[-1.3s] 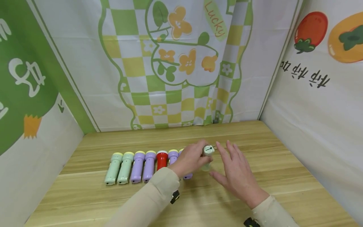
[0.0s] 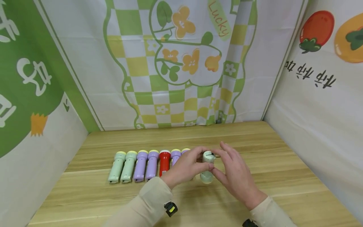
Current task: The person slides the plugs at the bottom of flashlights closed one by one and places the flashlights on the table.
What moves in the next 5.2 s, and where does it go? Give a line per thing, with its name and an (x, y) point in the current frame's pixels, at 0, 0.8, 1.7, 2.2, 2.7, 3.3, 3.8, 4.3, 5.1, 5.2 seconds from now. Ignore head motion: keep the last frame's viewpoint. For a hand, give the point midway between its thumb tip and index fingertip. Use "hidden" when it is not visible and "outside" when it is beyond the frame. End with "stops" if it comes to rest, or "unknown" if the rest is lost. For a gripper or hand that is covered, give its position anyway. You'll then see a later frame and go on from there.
mint green flashlight: (208, 167) (206, 167) (206, 168) (205, 168) (203, 169) (204, 170) (205, 168) (207, 165) (206, 158) (205, 158)
right hand: (206, 159) (205, 159) (205, 161) (202, 161) (199, 163) (200, 163) (202, 161) (205, 158) (215, 158) (215, 159)

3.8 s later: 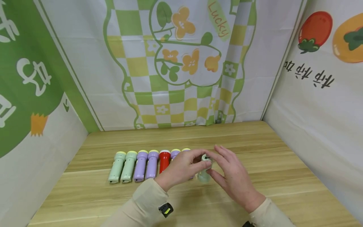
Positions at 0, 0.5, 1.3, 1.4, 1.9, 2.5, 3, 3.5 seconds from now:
mint green flashlight: (205, 168) (207, 165) (206, 158) (205, 158) (202, 158) (199, 158) stops
left hand: (207, 158) (206, 158) (208, 162) (206, 163) (204, 161) (202, 166) (201, 171) (199, 172)
right hand: (202, 160) (205, 158) (215, 158) (215, 159) unknown

